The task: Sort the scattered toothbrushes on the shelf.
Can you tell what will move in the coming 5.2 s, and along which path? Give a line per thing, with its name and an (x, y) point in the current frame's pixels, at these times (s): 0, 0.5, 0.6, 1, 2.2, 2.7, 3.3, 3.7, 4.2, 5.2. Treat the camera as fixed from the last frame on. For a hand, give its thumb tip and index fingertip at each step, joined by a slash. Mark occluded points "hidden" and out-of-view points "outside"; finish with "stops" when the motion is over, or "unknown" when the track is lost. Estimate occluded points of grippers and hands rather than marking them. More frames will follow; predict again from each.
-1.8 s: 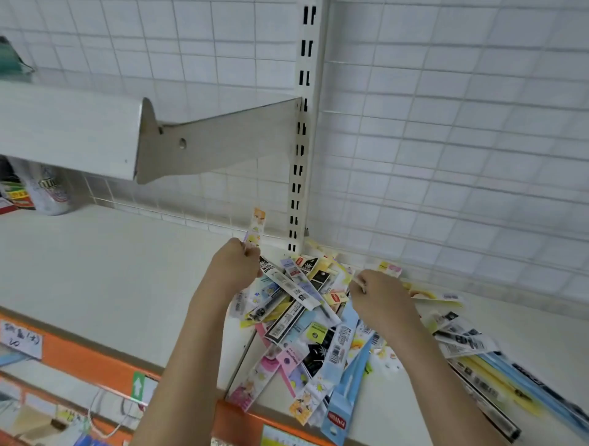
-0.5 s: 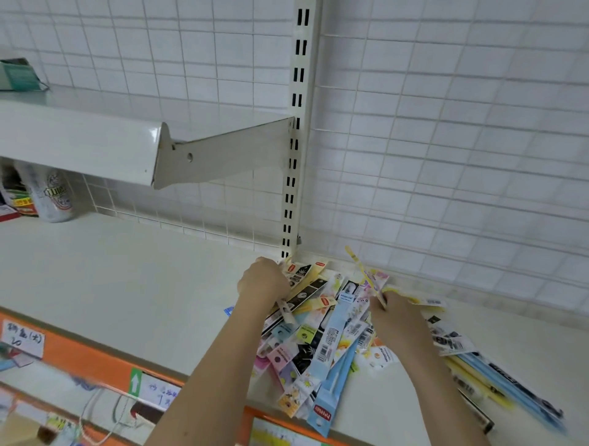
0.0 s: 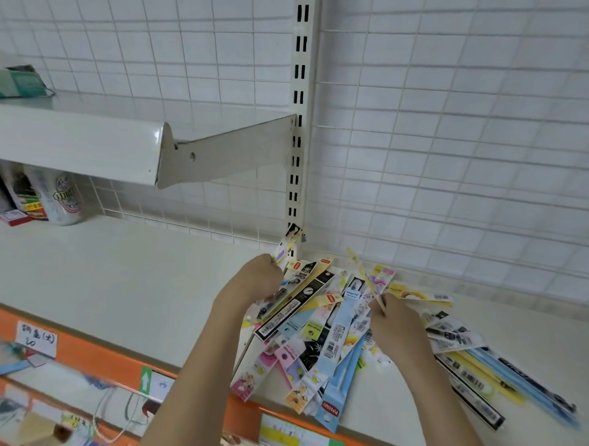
bunch of black and yellow toothbrush packets: (283, 250) (291, 254) (285, 247) (291, 272) (294, 278) (269, 267) (274, 278) (251, 278) (245, 274) (286, 251)
bunch of pastel toothbrush packets: (370, 285) (420, 297) (417, 296) (407, 302) (387, 296) (372, 282) (397, 284) (389, 292) (390, 293) (375, 288)
left hand: (273, 270)/(276, 275) (289, 264)/(275, 280) (275, 254)/(271, 270) (289, 288)/(274, 293) (283, 297)/(275, 303) (259, 286)/(253, 297) (277, 295)/(264, 311) (254, 292)/(242, 310) (235, 297)/(226, 307) (278, 276)/(273, 278)
right hand: (374, 302)/(377, 318) (409, 297)/(420, 332) (409, 301)/(421, 335) (404, 312)/(414, 344) (385, 309)/(400, 327) (362, 284)/(380, 304) (387, 302)/(394, 313) (372, 287)/(397, 321) (383, 296)/(392, 328) (370, 296)/(386, 315)

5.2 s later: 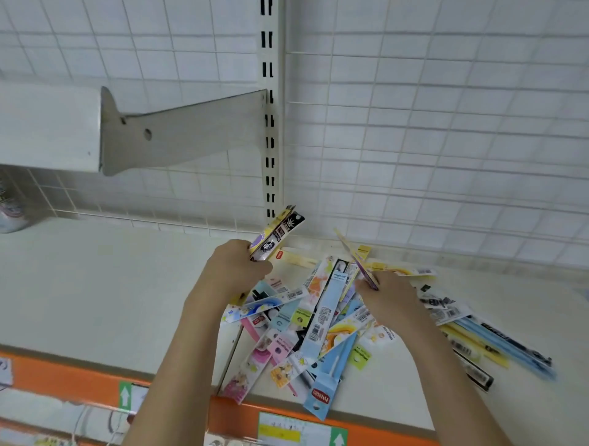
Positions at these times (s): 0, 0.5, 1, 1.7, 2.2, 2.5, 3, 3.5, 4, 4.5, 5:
bunch of black and yellow toothbrush packets: (269, 239) (256, 264) (255, 282) (239, 240) (263, 242) (267, 253) (311, 236) (315, 226) (241, 229) (245, 245) (289, 241)
bunch of pastel toothbrush packets: (363, 269) (341, 266) (372, 239) (397, 230) (412, 241) (397, 255) (418, 257) (401, 267) (320, 308) (323, 304) (389, 268)
left hand: (263, 266)/(257, 269) (248, 290)/(238, 300) (249, 309)/(239, 317) (267, 263)/(270, 265) (289, 265)/(289, 277) (294, 273)/(285, 253) (313, 262)/(297, 265) (311, 258)/(303, 266) (257, 244)/(261, 260) (255, 274)/(252, 275) (295, 260)/(279, 273)
right hand: (358, 278)/(376, 295) (334, 290)/(356, 289) (348, 255)/(352, 264) (372, 235)/(362, 253) (375, 258)/(386, 264) (385, 261)/(395, 273) (401, 262)/(408, 281) (387, 275)/(392, 289) (310, 336)/(305, 326) (316, 332)/(326, 328) (375, 280)/(385, 279)

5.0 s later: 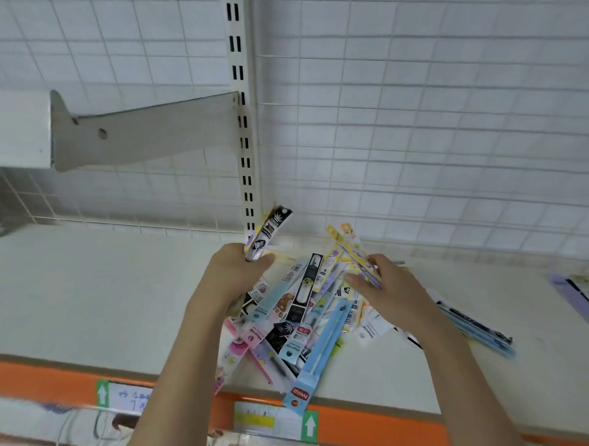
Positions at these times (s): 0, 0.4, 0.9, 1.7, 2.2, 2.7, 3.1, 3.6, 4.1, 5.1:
bunch of black and yellow toothbrush packets: (263, 237) (295, 261) (270, 237) (202, 254) (216, 253) (242, 247) (275, 239) (358, 247) (355, 230) (334, 223)
bunch of pastel toothbrush packets: (359, 259) (391, 268) (358, 258) (304, 263) (346, 251) (390, 256) (429, 266) (490, 280) (487, 280) (432, 268)
left hand: (270, 256)/(254, 268) (288, 280)/(274, 286) (260, 260)/(254, 272) (217, 266)/(211, 264) (223, 263)/(225, 267) (243, 257)/(242, 263) (271, 251)/(272, 254) (361, 268)/(344, 278) (343, 244)/(338, 256) (324, 239)/(319, 250)
right hand: (345, 271)/(356, 270) (384, 277)/(385, 298) (355, 275)/(365, 288) (310, 286)/(320, 287) (341, 271)/(341, 276) (363, 272)/(380, 285) (412, 278)/(423, 269) (458, 279)/(487, 303) (463, 284)/(489, 303) (423, 279)/(443, 298)

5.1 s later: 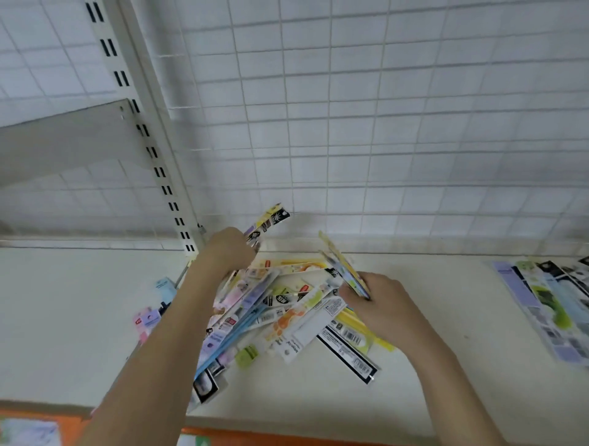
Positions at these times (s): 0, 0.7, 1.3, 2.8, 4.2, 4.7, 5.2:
bunch of black and yellow toothbrush packets: (261, 227) (184, 291) (248, 272) (182, 280) (102, 279) (103, 280) (380, 253)
bunch of pastel toothbrush packets: (348, 272) (274, 311) (353, 284) (311, 299) (207, 294) (297, 252) (548, 256)
left hand: (254, 244)/(243, 258) (200, 317)/(178, 331) (253, 295)/(227, 302) (197, 310)/(217, 294) (152, 293)/(145, 310) (158, 272)/(170, 286) (401, 263)/(406, 262)
right hand: (341, 283)/(356, 304) (292, 323)/(298, 325) (362, 295)/(368, 294) (315, 308)/(325, 321) (229, 304)/(237, 314) (297, 264)/(306, 269) (487, 262)/(503, 270)

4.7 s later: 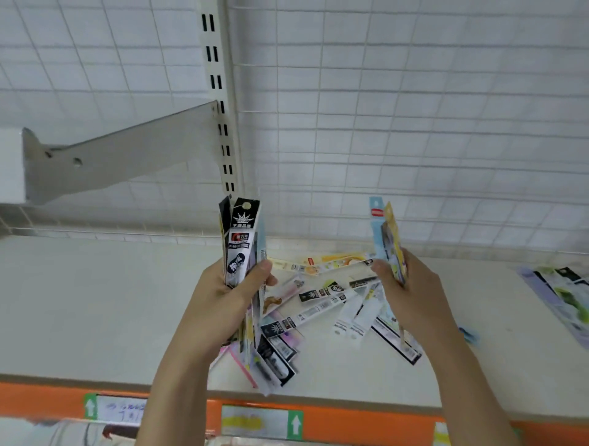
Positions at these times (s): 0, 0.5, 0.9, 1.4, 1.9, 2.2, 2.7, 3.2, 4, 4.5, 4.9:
bunch of black and yellow toothbrush packets: (241, 259) (431, 244) (504, 272) (479, 278) (542, 275) (559, 270) (524, 292) (522, 297) (517, 296) stops
bunch of pastel toothbrush packets: (389, 245) (557, 257) (576, 260) outside outside outside outside outside (579, 280) stops
left hand: (266, 257)/(273, 271) (478, 258)/(487, 255) (545, 283)/(537, 283) (526, 304)/(511, 293) (568, 311)/(573, 310) (579, 303)/(583, 300) (559, 293)/(520, 279) (540, 281)/(517, 298) (363, 298)/(363, 299) (273, 279)/(277, 280) (268, 282)/(272, 284)
right hand: (376, 257)/(378, 263) (531, 263)/(546, 270) (569, 283)/(577, 288) outside outside outside outside outside (454, 299)/(440, 296) (380, 300)/(356, 283) (373, 302)/(356, 297)

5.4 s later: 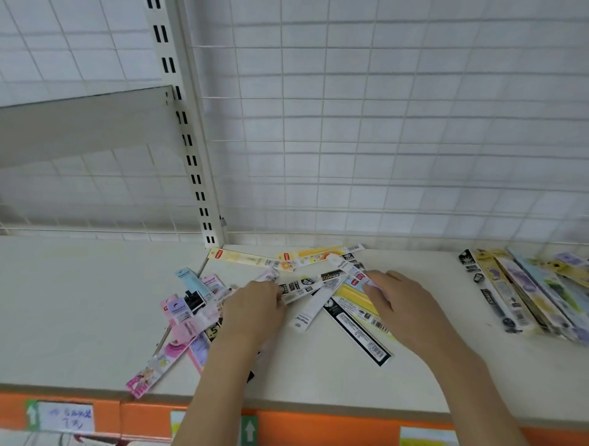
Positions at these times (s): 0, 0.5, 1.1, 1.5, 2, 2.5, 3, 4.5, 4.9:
bunch of white toothbrush packets: (354, 274) (330, 291) (315, 284) (327, 255) (300, 271) (317, 259) (340, 252) (305, 255) (315, 259)
bunch of black-white and pink toothbrush packets: (281, 300) (272, 286) (227, 252) (239, 263) (191, 281) (239, 282) (234, 269) (239, 246) (255, 236)
left hand: (281, 295)/(277, 295) (257, 259)/(246, 293) (219, 275)/(214, 271) (239, 274)/(228, 291) (189, 297)/(177, 319) (234, 301)/(226, 307) (219, 284)/(225, 298) (236, 255)/(233, 257) (258, 245)/(229, 242)
right hand: (366, 282)/(363, 287) (344, 287)/(330, 289) (325, 279)/(321, 279) (339, 262)/(339, 257) (308, 276)/(305, 275) (322, 262)/(324, 264) (345, 264)/(341, 262) (314, 254)/(314, 252) (325, 256)/(320, 247)

